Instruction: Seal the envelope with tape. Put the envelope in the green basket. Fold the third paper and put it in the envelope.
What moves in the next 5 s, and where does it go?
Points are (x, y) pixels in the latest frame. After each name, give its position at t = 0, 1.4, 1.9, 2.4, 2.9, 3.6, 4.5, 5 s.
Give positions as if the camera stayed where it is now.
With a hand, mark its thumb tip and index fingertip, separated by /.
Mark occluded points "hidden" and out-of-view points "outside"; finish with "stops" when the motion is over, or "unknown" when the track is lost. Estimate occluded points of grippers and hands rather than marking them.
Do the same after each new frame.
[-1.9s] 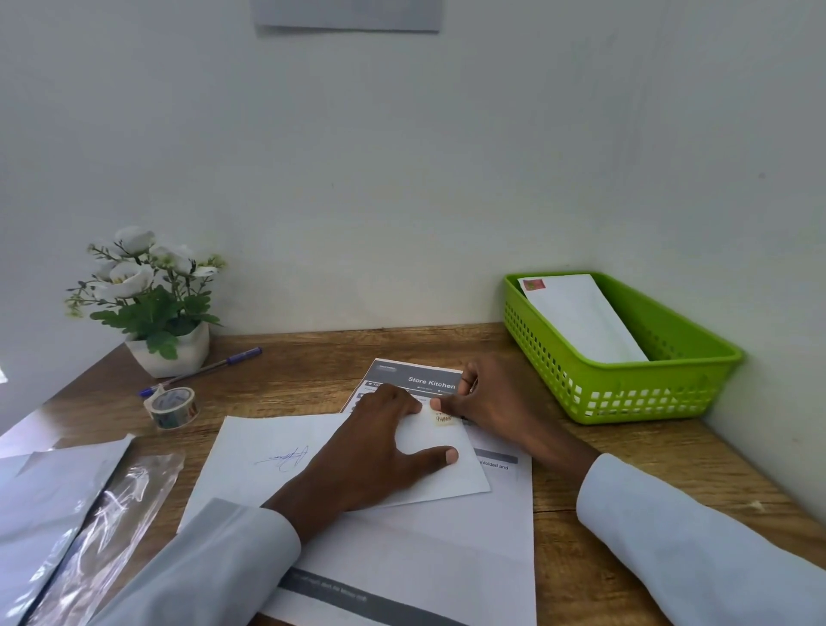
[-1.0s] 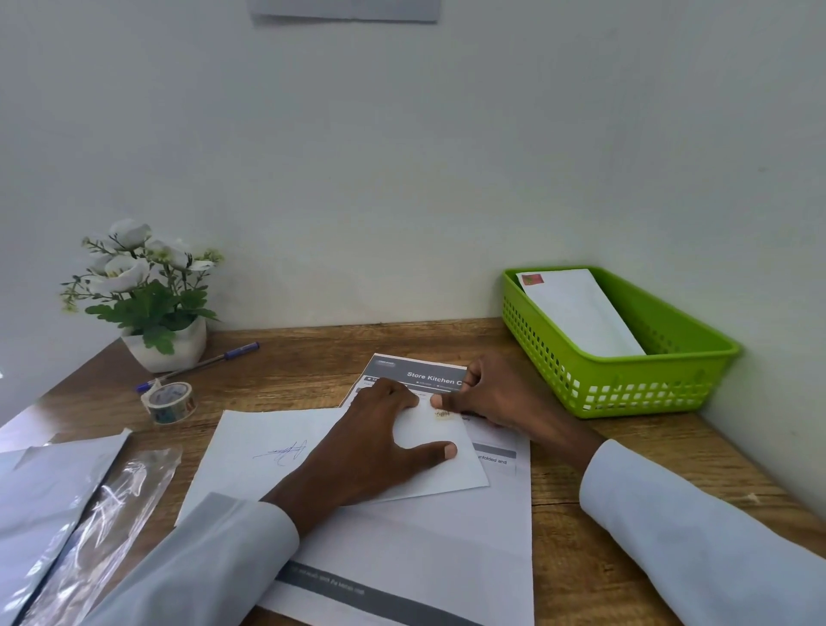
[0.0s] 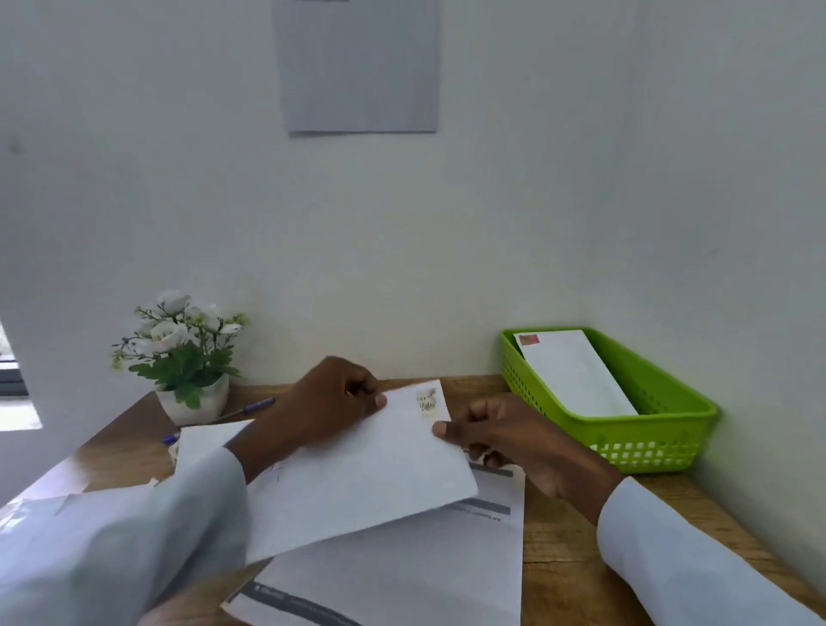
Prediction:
white envelope with handwriting and yellowish sticker: (333, 470) (581, 360) (577, 385) (577, 374) stops
printed paper with gray bands: (407, 542) (407, 542) (407, 542) (407, 542) (403, 552) (348, 493) (381, 494) (375, 520)
left hand: (381, 399)/(377, 412) (534, 323)/(518, 326) (531, 357)/(508, 342) (493, 351)/(472, 361) (369, 447)/(337, 456) (301, 435)/(303, 418) (306, 431)/(324, 430) (352, 457)/(348, 447)
right hand: (434, 431)/(445, 436) (620, 329)/(616, 323) (617, 363)/(610, 354) (606, 330)/(614, 324) (474, 485)/(500, 460) (434, 441)/(429, 437) (463, 434)/(451, 428) (394, 452)/(398, 424)

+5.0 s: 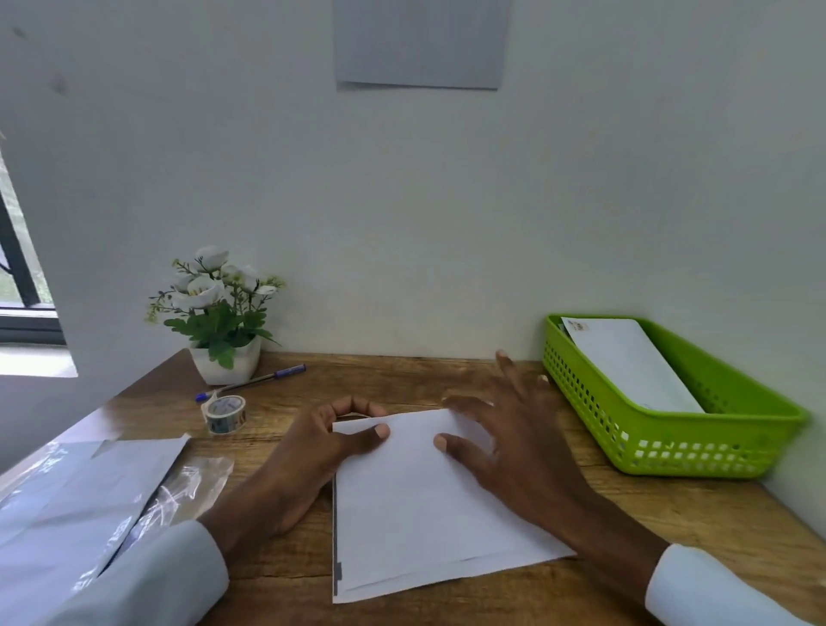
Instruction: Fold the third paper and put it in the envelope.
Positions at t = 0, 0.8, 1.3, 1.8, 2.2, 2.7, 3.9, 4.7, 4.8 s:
printed paper with gray bands: (432, 501) (425, 485) (419, 433) (433, 428) (426, 487) (429, 499) (426, 472) (431, 475) (427, 485)
left hand: (394, 432)/(388, 421) (363, 396)/(373, 392) (343, 388)/(348, 370) (332, 410)/(365, 408) (406, 455)/(396, 446) (423, 457)/(421, 448) (407, 472)/(406, 425) (378, 431)/(353, 393) (344, 405)/(331, 384)
right hand: (437, 431)/(439, 402) (486, 412)/(493, 426) (489, 406)/(477, 403) (538, 398)/(502, 401) (467, 436)/(468, 404) (424, 448)/(418, 448) (408, 482)/(405, 439) (364, 453)/(365, 428) (326, 430)/(330, 410)

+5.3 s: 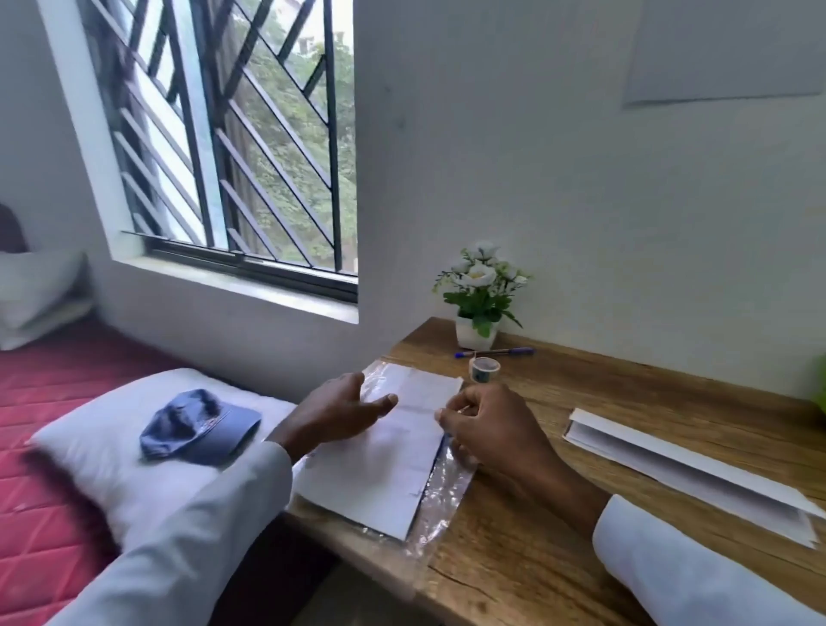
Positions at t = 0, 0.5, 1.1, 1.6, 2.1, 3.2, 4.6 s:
printed paper with gray bands: (684, 474) (684, 474) (684, 474) (684, 474) (684, 474) (684, 474) (710, 473)
plain white envelope: (381, 449) (378, 442) (492, 381) (582, 421) (586, 432) (578, 379) (554, 386)
left hand: (395, 395)/(365, 391) (370, 399)/(370, 378) (501, 326)/(539, 314) (626, 372)/(666, 370) (630, 387)/(655, 379) (622, 431)/(619, 322) (600, 435)/(605, 336)
right hand: (431, 410)/(441, 417) (434, 420)/(437, 422) (613, 343)/(622, 335) (714, 426)/(734, 427) (711, 421)/(688, 411) (742, 397)/(721, 409) (680, 478)/(685, 438)

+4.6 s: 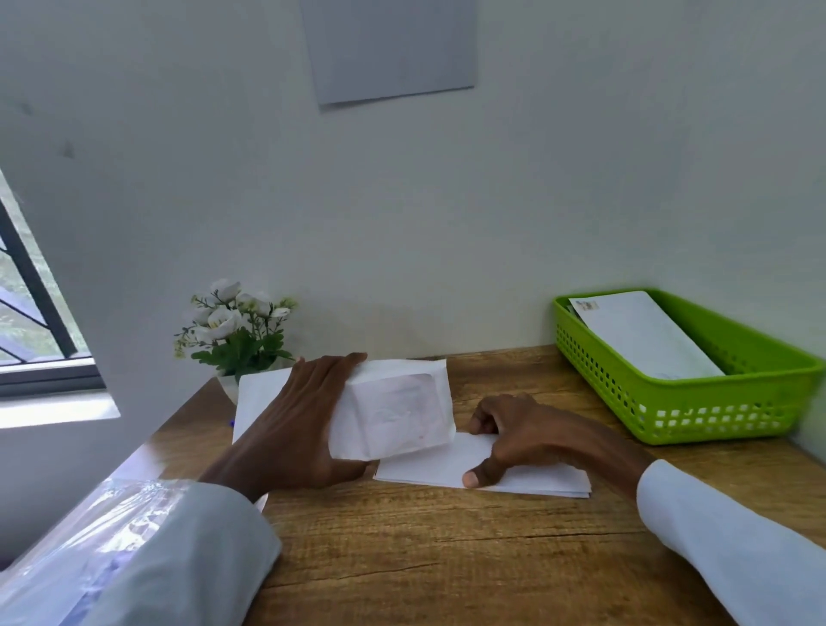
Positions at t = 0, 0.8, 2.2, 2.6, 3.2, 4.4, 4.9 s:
printed paper with gray bands: (480, 465) (516, 412) (487, 422) hidden hidden hidden hidden
plain white envelope: (343, 419) (310, 412) (363, 413) (376, 415) (379, 389) (458, 361) (454, 367)
left hand: (378, 469)/(362, 356) (352, 463)/(325, 346) (389, 473)/(389, 357) (405, 476)/(400, 355) (418, 445)/(387, 327) (417, 371)/(417, 359) (416, 372)/(416, 358)
right hand: (461, 479)/(466, 428) (514, 395)/(508, 384) (496, 408)/(493, 393) (486, 409)/(476, 390) (494, 341)/(486, 359) (488, 345)/(479, 338) (485, 353)/(483, 336)

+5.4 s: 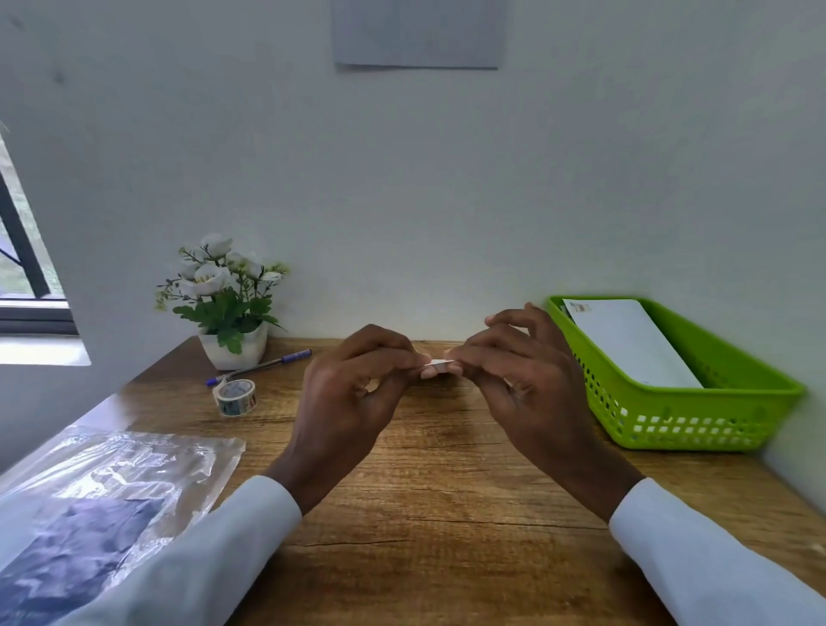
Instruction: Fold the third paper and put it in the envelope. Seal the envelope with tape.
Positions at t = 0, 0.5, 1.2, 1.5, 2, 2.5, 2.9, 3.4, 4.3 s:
plain white envelope: (440, 367) (445, 347) (417, 381) (415, 459) (393, 460) (385, 471) (361, 465) stops
roll of patterned tape: (235, 396) (235, 396) (235, 396) (235, 396) (235, 396) (235, 396) (235, 396) (229, 401) (261, 392)
left hand: (419, 363)/(423, 354) (402, 340)/(402, 336) (361, 315)/(368, 308) (323, 364)/(321, 366) (286, 455)/(273, 459) (258, 490)/(234, 503) (257, 374)/(254, 375) (191, 391)/(215, 378) (224, 396)/(226, 371)
right hand: (465, 359)/(454, 347) (494, 319)/(493, 316) (354, 286)/(354, 290) (315, 338)/(318, 348) (295, 373)/(299, 375) (269, 421)/(277, 417) (265, 399)/(271, 404) (252, 400)/(239, 389) (275, 389)/(258, 380)

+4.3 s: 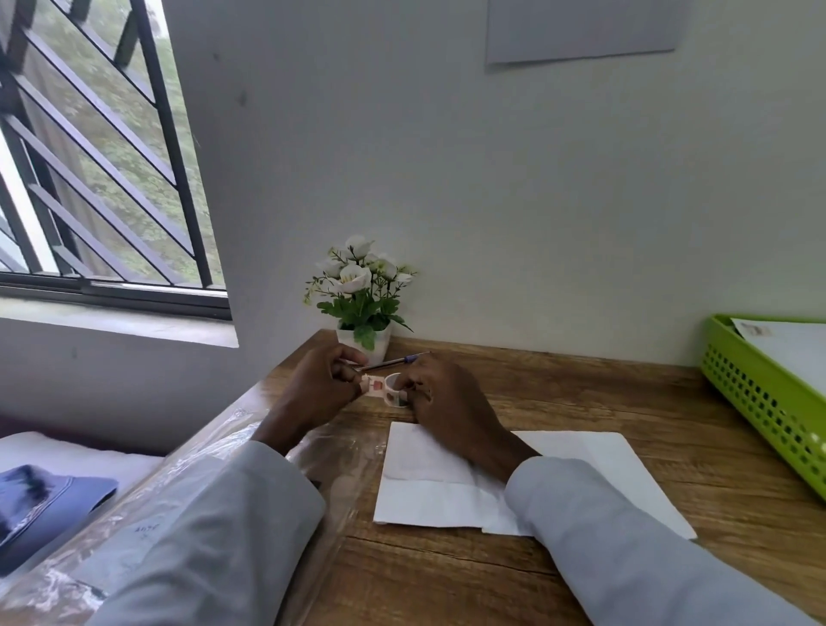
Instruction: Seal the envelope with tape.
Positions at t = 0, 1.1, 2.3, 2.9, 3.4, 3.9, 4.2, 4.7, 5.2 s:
small piece of tape with red print: (373, 385) (415, 395) (618, 438) (611, 441) (613, 446) (614, 444) (609, 449) stops
left hand: (363, 390)/(364, 366) (404, 379)/(413, 351) (623, 467)/(590, 409) (614, 467)/(596, 427) (616, 466)/(602, 436) (615, 467)/(598, 435) (614, 472)/(588, 431) (622, 475)/(587, 435) (617, 473)/(577, 434)
right hand: (408, 388)/(393, 378) (424, 386)/(433, 375) (626, 435)/(647, 426) (619, 442)/(643, 432) (618, 449)/(649, 430) (603, 448)/(645, 434) (593, 427)/(632, 439) (606, 464)/(632, 449) (603, 438)/(632, 441)

